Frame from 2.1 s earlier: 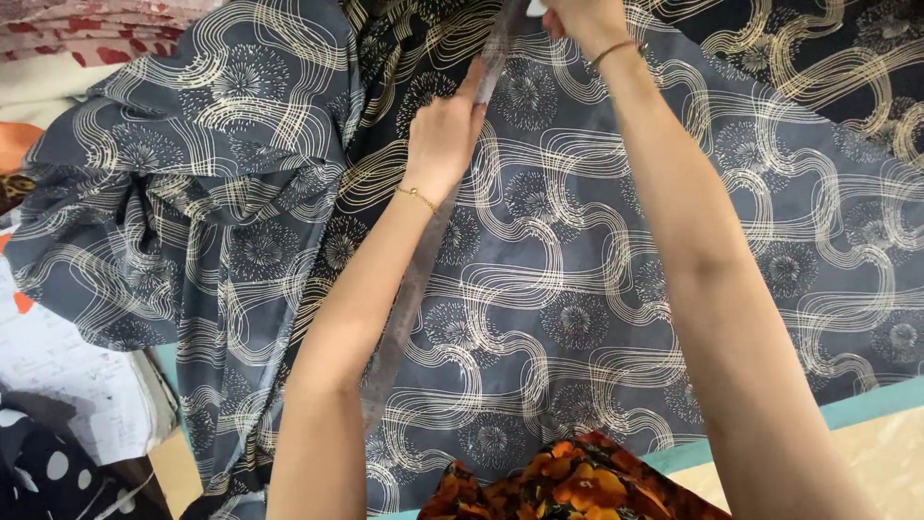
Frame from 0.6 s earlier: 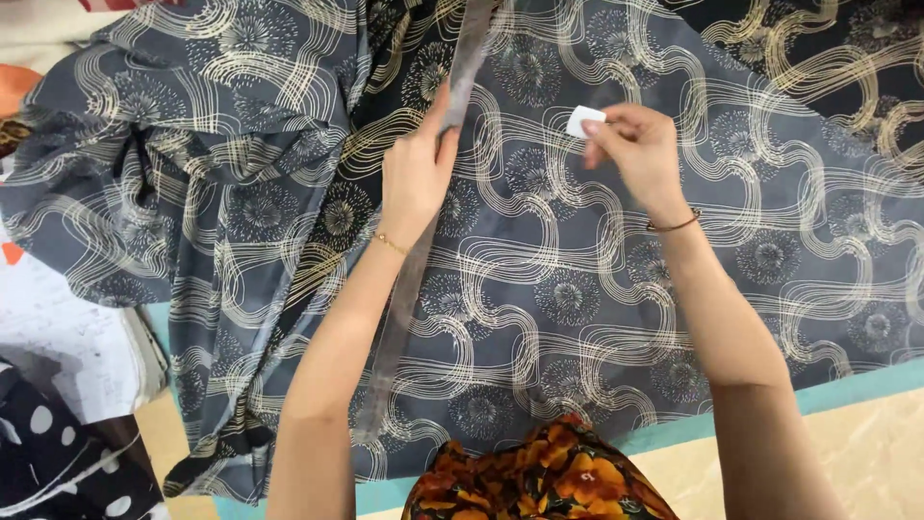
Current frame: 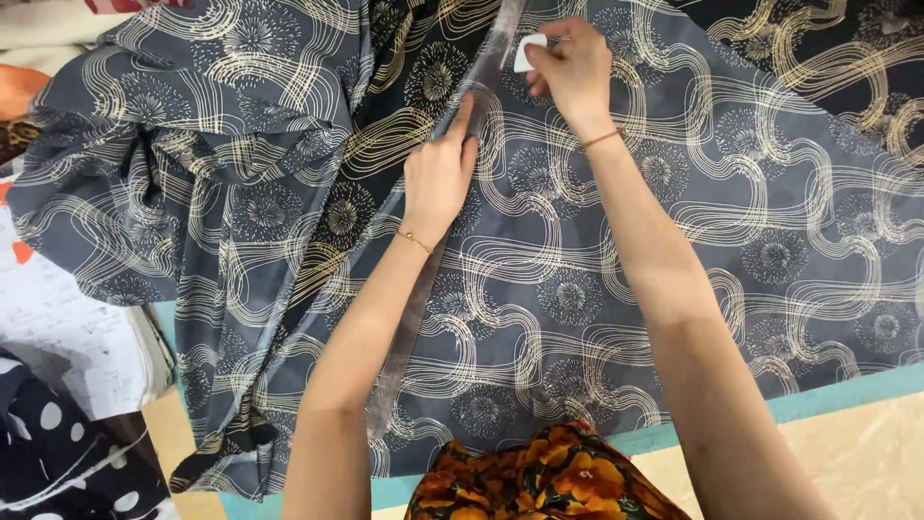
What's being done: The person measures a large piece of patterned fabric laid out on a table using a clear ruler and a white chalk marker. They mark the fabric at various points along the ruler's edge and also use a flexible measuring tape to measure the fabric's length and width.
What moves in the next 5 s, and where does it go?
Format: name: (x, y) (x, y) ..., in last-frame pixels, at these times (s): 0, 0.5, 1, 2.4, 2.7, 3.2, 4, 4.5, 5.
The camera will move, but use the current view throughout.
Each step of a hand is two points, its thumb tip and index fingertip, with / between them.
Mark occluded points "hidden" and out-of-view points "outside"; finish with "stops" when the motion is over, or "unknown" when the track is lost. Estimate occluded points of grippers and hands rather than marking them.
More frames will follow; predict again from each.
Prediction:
clear ruler: (445, 217) (444, 216) (439, 208) (417, 221) (422, 228) (418, 229) (434, 242) (434, 241) (402, 258)
white tailor's chalk: (530, 52) (510, 65) (503, 189) (475, 69) (470, 75) (445, 180) (464, 149) (454, 196) (518, 221)
left hand: (474, 138)/(467, 93) (471, 134)/(460, 88) (468, 138)/(456, 91) (429, 173)/(418, 134) (433, 173)/(420, 135) (431, 172)/(418, 137) (441, 189)/(427, 155) (438, 186)/(421, 152) (408, 204)/(390, 171)
right hand: (530, 47)/(541, 32) (510, 62)/(521, 49) (508, 194)/(508, 175) (473, 64)/(479, 52) (467, 68)/(475, 60) (447, 167)/(452, 161) (461, 147)/(467, 136) (451, 204)/(457, 197) (519, 226)/(525, 222)

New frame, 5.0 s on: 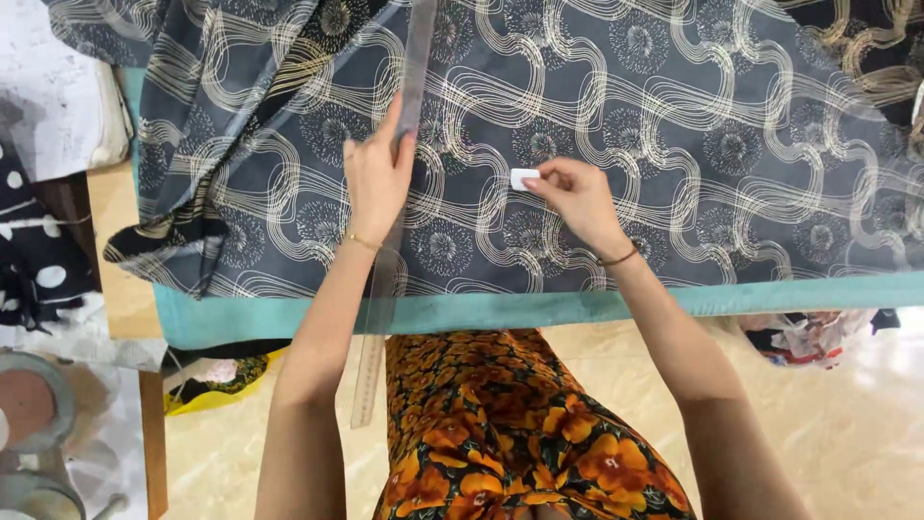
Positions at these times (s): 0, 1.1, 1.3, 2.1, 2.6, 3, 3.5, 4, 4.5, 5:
clear ruler: (396, 195) (409, 212) (408, 208) (399, 252) (411, 256) (411, 256) (389, 268) (355, 231) (401, 197) (280, 60)
white tailor's chalk: (524, 179) (427, 103) (418, 153) (450, 203) (421, 162) (414, 219) (493, 245) (488, 292) (524, 237) (400, 105)
left hand: (412, 135)/(400, 91) (406, 148)/(392, 110) (403, 150)/(387, 110) (390, 221)/(374, 182) (397, 217)/(382, 181) (395, 221)/(376, 187) (375, 252)/(350, 220) (357, 239)/(364, 201) (456, 251)/(465, 212) (457, 263)/(437, 214)
right hand: (525, 185)/(530, 182) (426, 102)/(432, 91) (418, 162)/(421, 154) (452, 201)/(448, 187) (417, 162)/(421, 149) (410, 228)/(415, 219) (496, 251)/(488, 229) (494, 294)/(496, 283) (528, 239)/(537, 229) (406, 107)/(411, 92)

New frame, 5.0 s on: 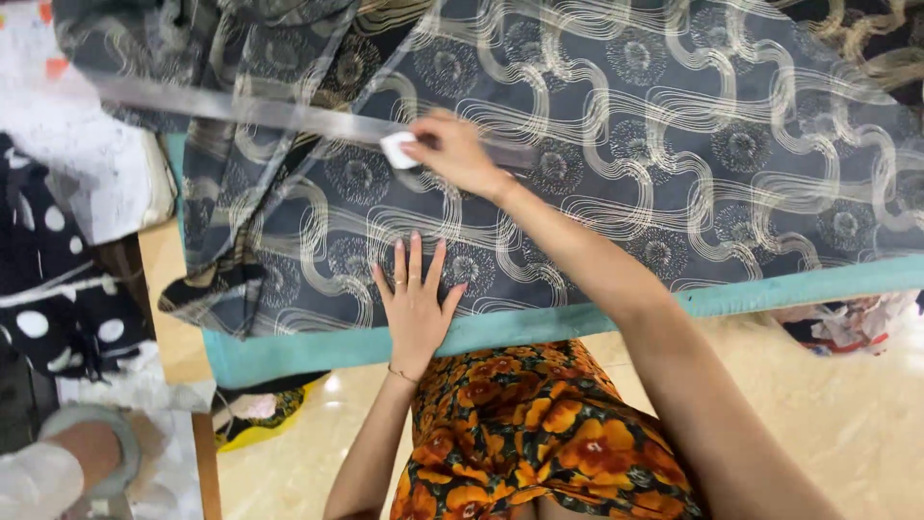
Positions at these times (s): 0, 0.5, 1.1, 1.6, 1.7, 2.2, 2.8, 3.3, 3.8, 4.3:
clear ruler: (289, 118) (244, 102) (365, 112) stops
white tailor's chalk: (400, 149) (420, 89) outside outside (866, 28) (673, 299) (564, 342) (575, 290) (641, 231) (556, 281)
white measuring tape: hidden outside outside outside outside (849, 226) (711, 300) (603, 315) (649, 207) (649, 207)
left hand: (465, 286)/(442, 242) (480, 285)/(453, 243) (580, 288)/(552, 248) (606, 297)/(584, 260) (610, 289)/(593, 254) (648, 319)/(642, 293) (520, 342)/(513, 340) (400, 322)/(372, 306) (404, 314)/(362, 302) (392, 308)/(346, 300)
right hand: (406, 150)/(409, 137) (429, 92)/(434, 80) outside outside (871, 32)/(877, 37) (681, 297)/(676, 299) (565, 342)/(567, 340) (581, 291)/(579, 289) (646, 231)/(653, 226) (559, 283)/(564, 274)

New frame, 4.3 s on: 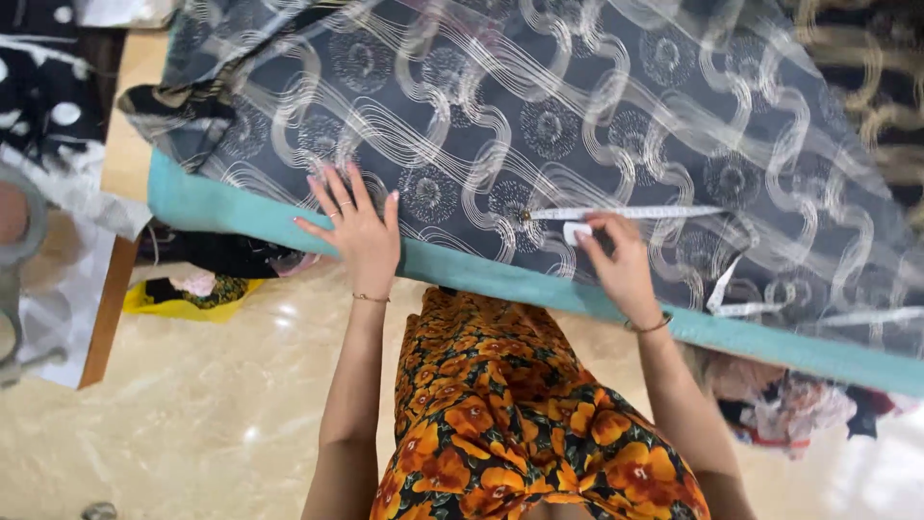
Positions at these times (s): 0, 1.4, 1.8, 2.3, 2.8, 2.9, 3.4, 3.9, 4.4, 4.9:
white tailor's chalk: (577, 233) (438, 189) (427, 187) (640, 224) (829, 251) (828, 254) (822, 262) (823, 258) (856, 262) (471, 168)
white measuring tape: (729, 274) (621, 232) (611, 226) (697, 237) (806, 244) (813, 247) (816, 255) (816, 254) (782, 264) (638, 267)
left hand: (396, 193)/(351, 163) (447, 240)/(405, 203) (443, 227)/(404, 188) (453, 219)/(418, 177) (476, 202)/(443, 166) (476, 202)/(443, 166) (473, 197)/(440, 161) (468, 198)/(437, 163) (463, 196)/(442, 157) (475, 219)/(448, 180)
right hand: (580, 234)/(588, 229) (440, 189)/(451, 185) (428, 185)/(439, 181) (645, 226)/(647, 225) (832, 251)/(834, 254) (832, 255)/(832, 255) (823, 262)/(827, 264) (825, 258)/(829, 257) (850, 262)/(870, 260) (486, 169)/(481, 157)

